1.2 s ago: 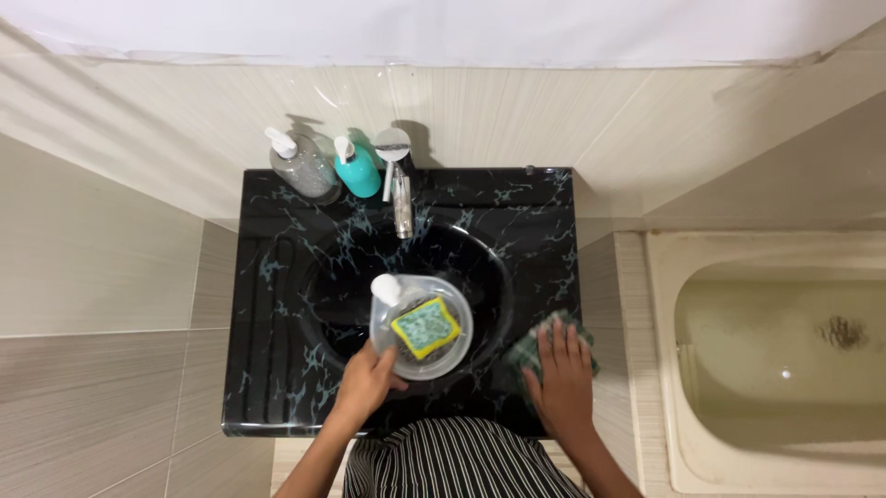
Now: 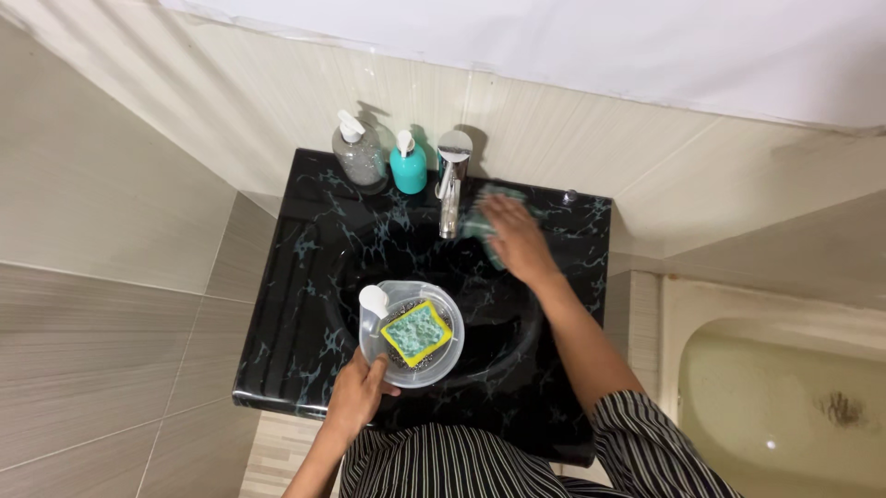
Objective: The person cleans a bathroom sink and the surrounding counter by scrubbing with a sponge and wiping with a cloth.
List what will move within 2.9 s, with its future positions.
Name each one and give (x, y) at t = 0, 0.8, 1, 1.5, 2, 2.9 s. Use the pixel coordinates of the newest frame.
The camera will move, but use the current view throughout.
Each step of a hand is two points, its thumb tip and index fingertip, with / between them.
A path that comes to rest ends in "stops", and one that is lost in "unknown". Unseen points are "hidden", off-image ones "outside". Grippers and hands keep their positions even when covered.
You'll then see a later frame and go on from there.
clear plastic pump container with yellow sponge: (411, 332) (479, 308) (500, 281) (565, 219) (596, 210) (596, 210)
green plaid cloth: (496, 221) (587, 268) (582, 366) (575, 416) (552, 405) (405, 387)
left hand: (381, 355)/(379, 351) (444, 320)/(440, 312) (465, 296)/(463, 292) (537, 228)/(531, 243) (494, 260)/(497, 257) (317, 342)/(326, 338)
right hand: (488, 235)/(485, 204) (574, 275)/(586, 246) (568, 383)/(578, 348) (558, 432)/(565, 396) (531, 417)/(540, 382) (447, 397)/(456, 366)

